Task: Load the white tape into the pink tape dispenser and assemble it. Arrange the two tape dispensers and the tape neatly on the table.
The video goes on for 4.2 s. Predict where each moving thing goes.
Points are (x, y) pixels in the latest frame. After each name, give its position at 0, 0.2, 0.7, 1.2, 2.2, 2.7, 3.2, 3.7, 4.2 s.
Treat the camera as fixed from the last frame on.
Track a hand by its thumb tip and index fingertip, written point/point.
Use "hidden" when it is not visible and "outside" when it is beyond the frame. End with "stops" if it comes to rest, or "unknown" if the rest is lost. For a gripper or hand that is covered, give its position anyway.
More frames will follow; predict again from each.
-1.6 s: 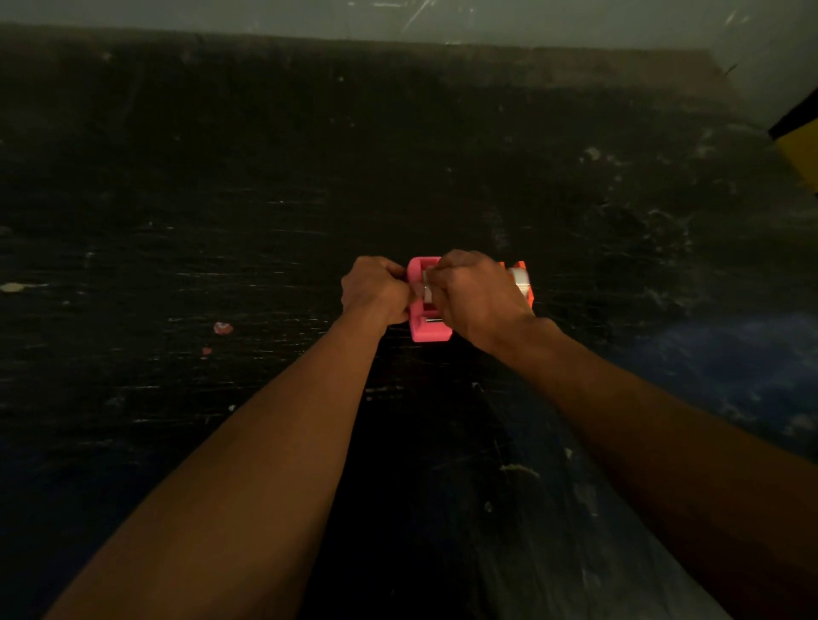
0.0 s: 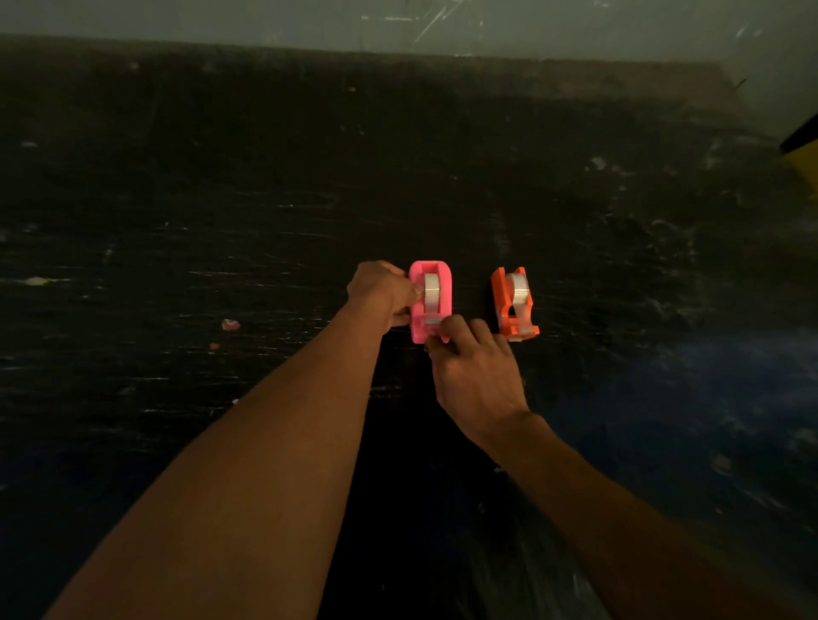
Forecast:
yellowish tape roll: hidden hidden hidden hidden hidden outside outside outside (325, 520)
small white tape roll: hidden hidden hidden hidden hidden outside outside outside (449, 505)
left hand: (420, 292)/(412, 280) (421, 292)/(412, 279) (418, 294)/(414, 280) (418, 297)/(413, 280) (392, 335)/(384, 302) outside/(549, 583) outside outside (335, 560)/(312, 465)
right hand: (438, 368)/(436, 349) (423, 371)/(429, 339) (435, 339)/(428, 274) (416, 316)/(423, 299) (461, 387)/(479, 309) outside/(629, 601) outside outside (455, 532)/(427, 466)

